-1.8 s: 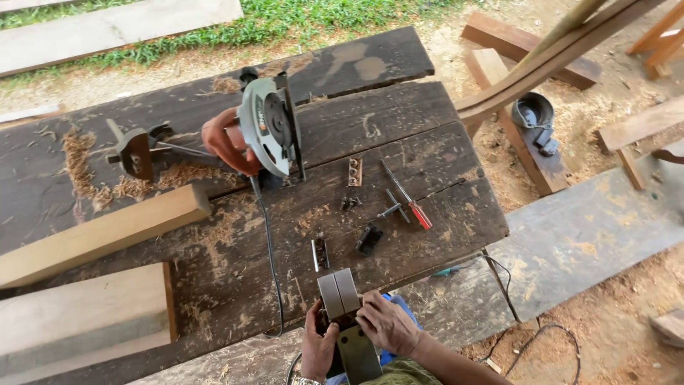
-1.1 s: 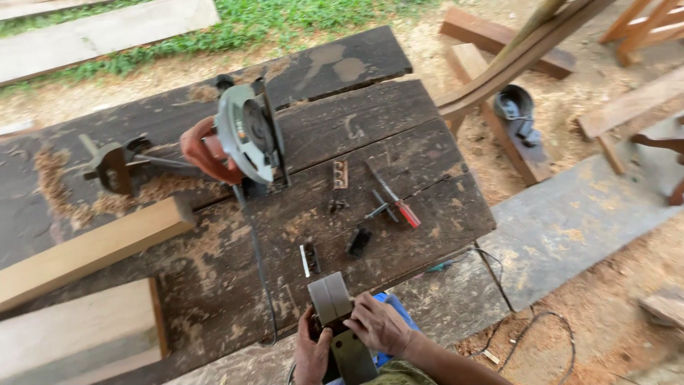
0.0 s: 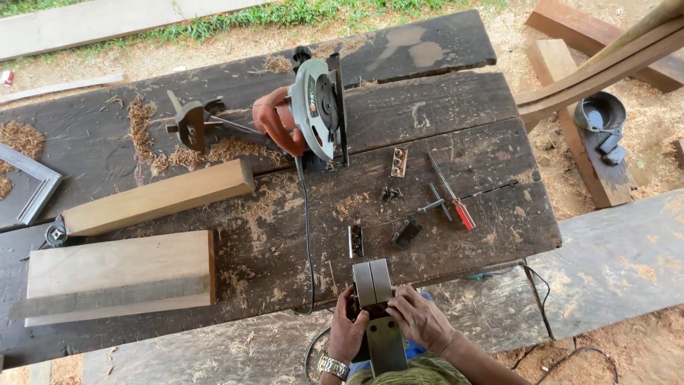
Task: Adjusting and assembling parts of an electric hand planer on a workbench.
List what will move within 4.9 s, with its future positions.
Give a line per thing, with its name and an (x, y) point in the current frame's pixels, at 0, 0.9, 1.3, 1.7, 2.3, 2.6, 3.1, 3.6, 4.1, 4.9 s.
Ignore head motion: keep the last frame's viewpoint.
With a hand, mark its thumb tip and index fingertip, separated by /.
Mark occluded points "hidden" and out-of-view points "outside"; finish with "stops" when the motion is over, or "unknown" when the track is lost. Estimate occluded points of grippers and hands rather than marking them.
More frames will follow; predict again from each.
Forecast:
right hand: (390, 313)/(391, 306) (390, 314)/(390, 307) (391, 315)/(389, 306) (391, 315)/(393, 308) (391, 316)/(392, 309) (391, 317)/(392, 311) (392, 318)/(392, 310) (391, 316)/(392, 309) (395, 287)/(395, 285) (396, 206)/(401, 203)

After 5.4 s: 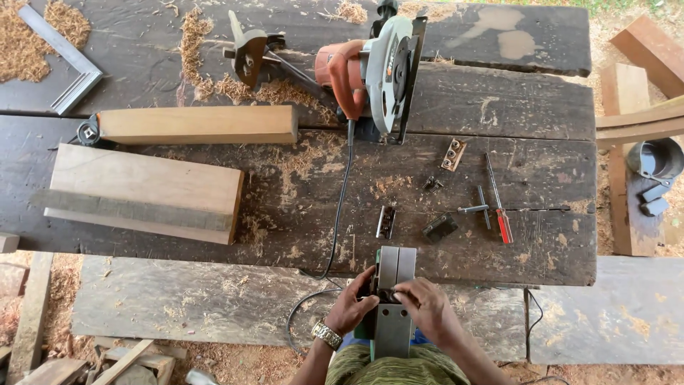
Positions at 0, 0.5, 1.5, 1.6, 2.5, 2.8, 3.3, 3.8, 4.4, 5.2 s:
small metal bolt: (391, 294) (382, 295) (375, 299) hidden hidden hidden hidden hidden hidden hidden
right hand: (398, 296)/(398, 289) (387, 305)/(387, 296) (377, 302)/(388, 299) (376, 302)/(389, 300) (378, 305)/(380, 300) (376, 305)/(380, 299) (373, 302)/(379, 295) (373, 301)/(379, 295) (375, 299)/(381, 295) (372, 301)/(374, 291)

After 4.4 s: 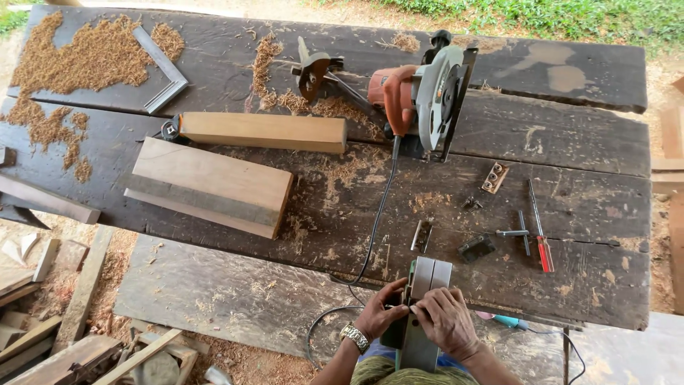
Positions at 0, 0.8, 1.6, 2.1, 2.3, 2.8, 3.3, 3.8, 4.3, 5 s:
green and silver electric hand planer: (423, 312) (422, 311) (423, 309) (422, 307) (423, 307) (423, 306) (423, 306) (417, 292) (417, 285) (415, 286)
left hand: (408, 309)/(406, 278) (407, 307)/(405, 277) (407, 306)/(406, 275) (406, 305)/(404, 274) (406, 304)/(405, 274) (406, 304)/(405, 273) (406, 300)/(404, 271) (404, 296)/(403, 265) stops
right hand: (415, 309)/(420, 306) (411, 310)/(414, 300) (414, 308)/(422, 304) (413, 307)/(417, 300) (412, 308)/(414, 298) (411, 305)/(418, 302) (414, 302)/(415, 294) (416, 294)/(418, 287) (416, 288)/(420, 281) (416, 286)/(416, 279)

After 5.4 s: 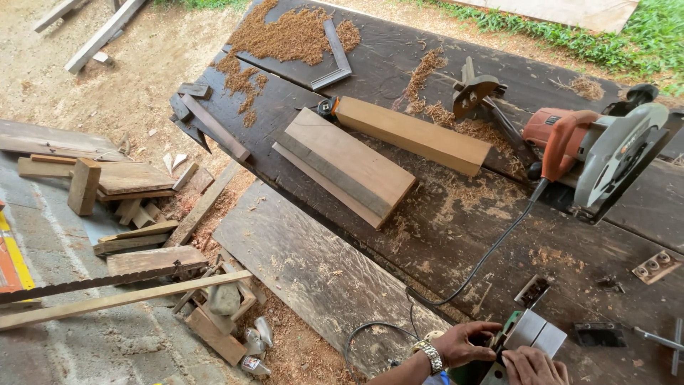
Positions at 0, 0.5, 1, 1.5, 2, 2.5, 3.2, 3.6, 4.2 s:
green and silver electric hand planer: (511, 356) (516, 364) (514, 372) (512, 375) (513, 376) stops
left hand: (494, 355)/(502, 326) (498, 359)/(504, 328) (500, 360)/(505, 331) (494, 363)/(501, 331) (496, 364)/(501, 333) stops
right hand: (507, 360)/(508, 351) (508, 366)/(510, 355) (508, 367)/(511, 358) (507, 367)/(513, 361) (506, 373)/(508, 358) (507, 373)/(509, 361) (506, 369)/(511, 362) (506, 370)/(513, 367) (508, 378)/(509, 365)

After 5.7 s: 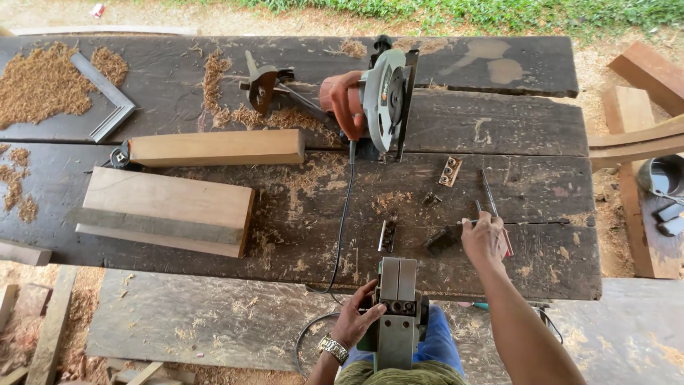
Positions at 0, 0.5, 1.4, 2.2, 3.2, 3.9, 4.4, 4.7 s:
green and silver electric hand planer: (398, 313) (393, 316) (403, 319) (402, 315) (409, 318) stops
dark blade clamp plate with three holes: (400, 307) (396, 309) (404, 312) (406, 308) (414, 312) stops
metal T-handle socket wrench: (478, 216) (474, 220) (443, 295) (413, 326) (418, 311) (431, 331) (426, 319) (424, 310)
left hand: (383, 306)/(374, 280) (382, 308)/(372, 283) (391, 310)/(380, 283) (394, 307)/(383, 280) (406, 312)/(386, 281) stops
right hand: (466, 220)/(483, 213) (470, 220)/(486, 218) (452, 291)/(453, 290) (425, 312)/(429, 310) (428, 315)/(438, 314) (432, 321)/(436, 314) stops

